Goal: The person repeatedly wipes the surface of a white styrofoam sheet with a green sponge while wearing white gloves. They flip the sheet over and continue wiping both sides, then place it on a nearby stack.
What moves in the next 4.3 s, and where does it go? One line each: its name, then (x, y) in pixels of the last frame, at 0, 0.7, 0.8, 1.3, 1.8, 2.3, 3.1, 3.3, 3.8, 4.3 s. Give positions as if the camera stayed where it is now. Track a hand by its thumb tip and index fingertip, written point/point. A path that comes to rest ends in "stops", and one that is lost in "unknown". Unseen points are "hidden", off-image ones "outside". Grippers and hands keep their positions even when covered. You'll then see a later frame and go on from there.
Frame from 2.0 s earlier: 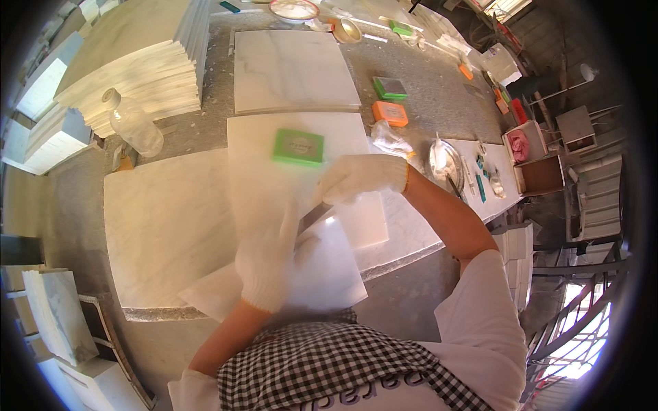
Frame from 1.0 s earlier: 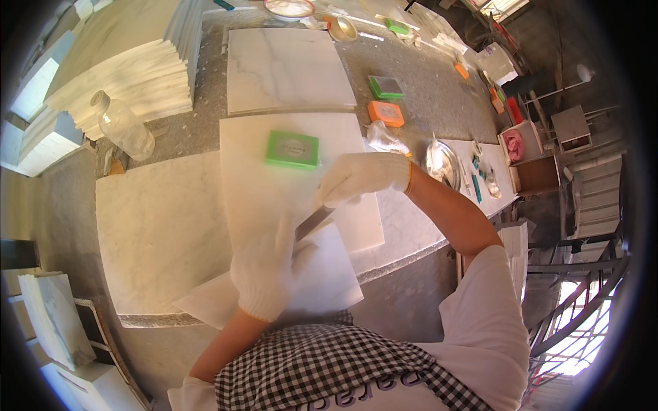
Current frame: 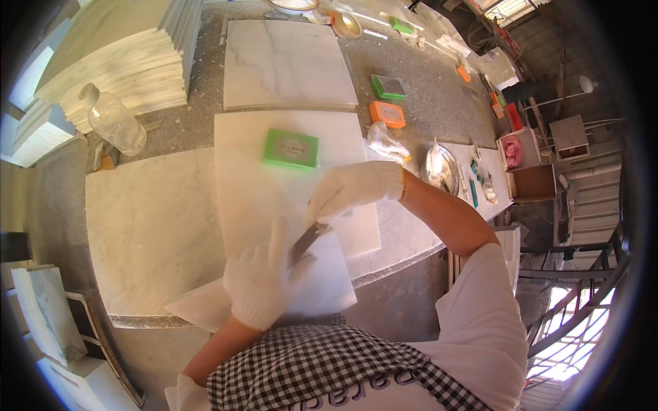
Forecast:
metal scraper blade: (305, 241) (309, 238) (310, 238) (306, 211) (319, 226) (325, 227) (318, 223) (314, 226) (313, 225) (317, 206)
left hand: (307, 257)/(279, 218) (308, 259)/(284, 222) (309, 259)/(284, 223) (308, 256)/(278, 216) (288, 241)/(277, 231) (296, 231)/(281, 247) (291, 231)/(282, 244) (289, 232)/(279, 245) (290, 231)/(278, 244) (295, 241)/(274, 242)
right hand: (323, 222)/(318, 231) (329, 221)/(320, 229) (327, 220)/(318, 228) (323, 201)/(313, 207) (362, 221)/(350, 217) (364, 224)/(352, 221) (351, 221)/(344, 220) (346, 221)/(338, 219) (347, 219)/(345, 220) (334, 232)/(331, 224)

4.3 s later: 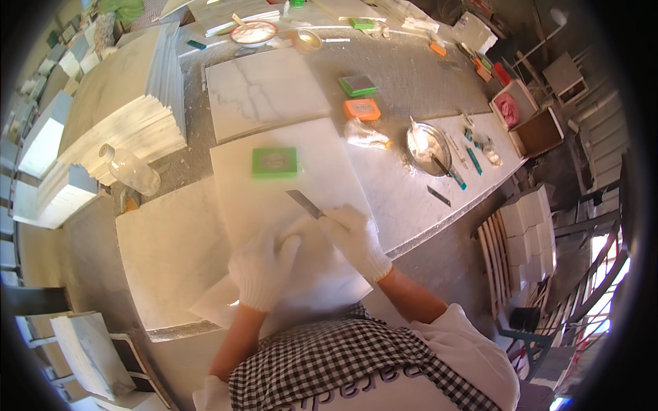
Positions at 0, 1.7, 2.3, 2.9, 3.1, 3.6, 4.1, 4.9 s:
white marble tile: (290, 275) (289, 288) stops
metal scraper blade: (306, 204) (298, 216) (297, 216) (285, 200) (277, 202) (276, 202) (286, 218) (285, 228)
left hand: (291, 237)/(275, 242) (276, 232)/(255, 244) (276, 234)/(256, 247) stops
right hand: (327, 224)/(323, 218) (309, 233)/(310, 231) (310, 235)/(310, 232) (306, 216)/(297, 211) (297, 209)/(284, 209) (292, 207)/(287, 218) (301, 218)/(293, 226) (306, 230)/(297, 226)

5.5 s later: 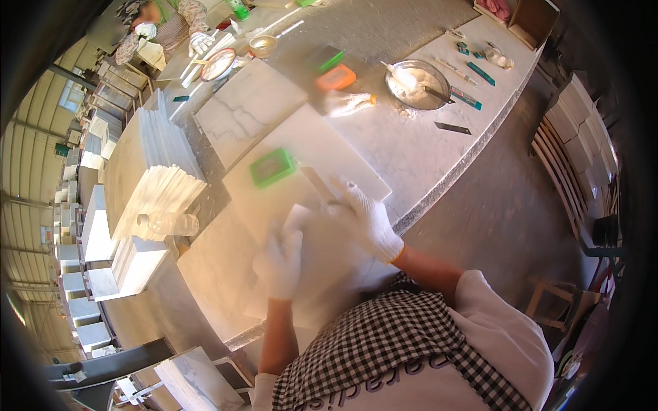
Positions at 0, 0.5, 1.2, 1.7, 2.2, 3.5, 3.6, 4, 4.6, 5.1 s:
metal scraper blade: (317, 183) (308, 221) (307, 209) (306, 210) (299, 228) (296, 229) (301, 229) (344, 235) (369, 198) (359, 186)
left hand: (294, 233)/(274, 223) (274, 234)/(261, 222) (284, 225)/(280, 237) (285, 225)/(281, 239) (285, 225)/(280, 236) (283, 228)/(280, 235) (281, 229)/(278, 232) (277, 229)/(248, 218) (278, 234)/(269, 234) (294, 229)/(287, 248)
right hand: (331, 210)/(331, 192) (328, 240)/(324, 229) (322, 231)/(315, 202) (314, 233)/(307, 207) (317, 253)/(307, 228) (313, 251)/(300, 227) (314, 256)/(304, 233) (361, 250)/(356, 241) (380, 210)/(380, 203) (315, 170)/(301, 150)

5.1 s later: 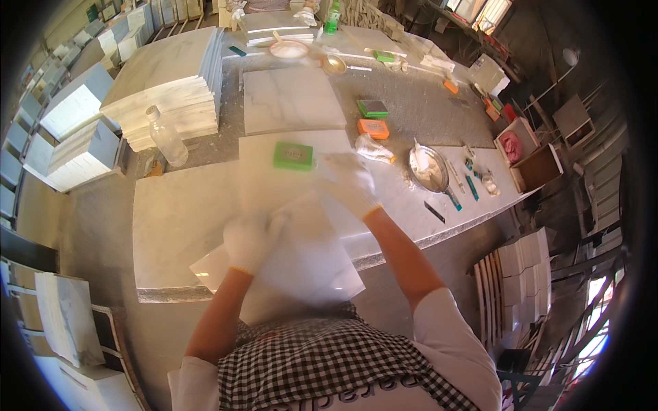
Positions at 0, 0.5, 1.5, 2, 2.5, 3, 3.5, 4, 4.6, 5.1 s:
green sanding sponge: (294, 156) (292, 157) (299, 189) (300, 190) (264, 201) hidden hidden hidden (321, 189) (329, 204)
left hand: (281, 217)/(262, 231) (271, 224)/(257, 229) (253, 218)/(244, 236) (255, 218)/(244, 235) (247, 219)/(241, 234) (250, 217)/(241, 235) (250, 217)/(243, 232) (251, 217)/(242, 233) (247, 218)/(240, 234) (245, 220)/(240, 236)
right hand: (324, 182)/(323, 159) (299, 166)/(288, 145) (294, 188)/(310, 187) (299, 185)/(307, 182) (268, 203)/(282, 199) (283, 194)/(288, 189) (286, 191)/(291, 182) (270, 202)/(280, 196) (326, 194)/(322, 174) (329, 209)/(326, 183)

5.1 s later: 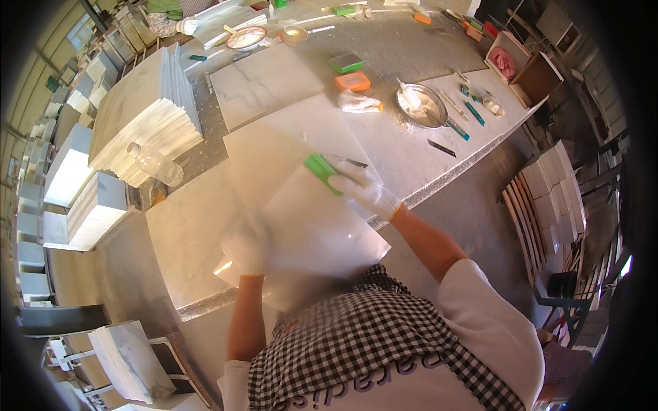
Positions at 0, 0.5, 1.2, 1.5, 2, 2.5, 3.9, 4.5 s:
green sanding sponge: (324, 173) (325, 172) (312, 161) (307, 155) (307, 155) (313, 161) (243, 203) (241, 208)
left hand: (252, 213)/(252, 230) (254, 212)/(253, 229) (255, 213)/(254, 231) (256, 213)/(255, 230) (255, 214)/(254, 230) (255, 212)/(254, 229) (232, 217)/(233, 212) (232, 218)/(234, 216)
right hand: (326, 176)/(317, 152) (329, 178)/(319, 156) (322, 180)/(315, 147) (321, 177)/(313, 145) (319, 177)/(314, 145) (323, 173)/(316, 147) (258, 217)/(256, 204) (262, 220)/(254, 209)

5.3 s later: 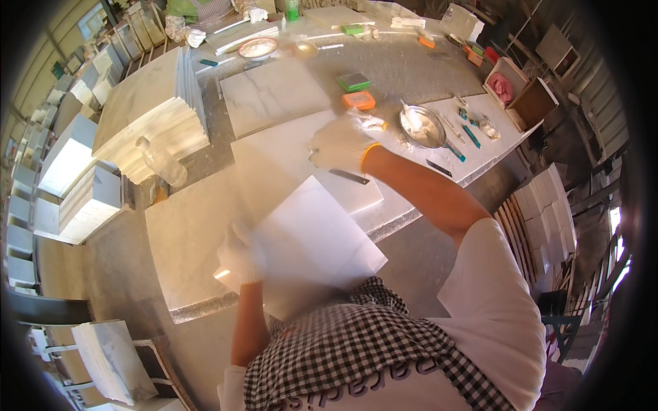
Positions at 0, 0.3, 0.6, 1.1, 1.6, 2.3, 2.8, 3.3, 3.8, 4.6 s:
green sanding sponge: (314, 155) (251, 216) hidden hidden hidden (264, 198) (339, 173) (306, 135) (321, 146) (321, 146)
right hand: (307, 163)/(313, 159) (267, 208)/(273, 205) (306, 156)/(316, 152) (304, 163)/(312, 160) (300, 161)/(308, 156) (296, 203)/(288, 190) (344, 187)/(349, 160) (310, 149)/(312, 125) (305, 168)/(326, 136) (303, 164)/(326, 137)

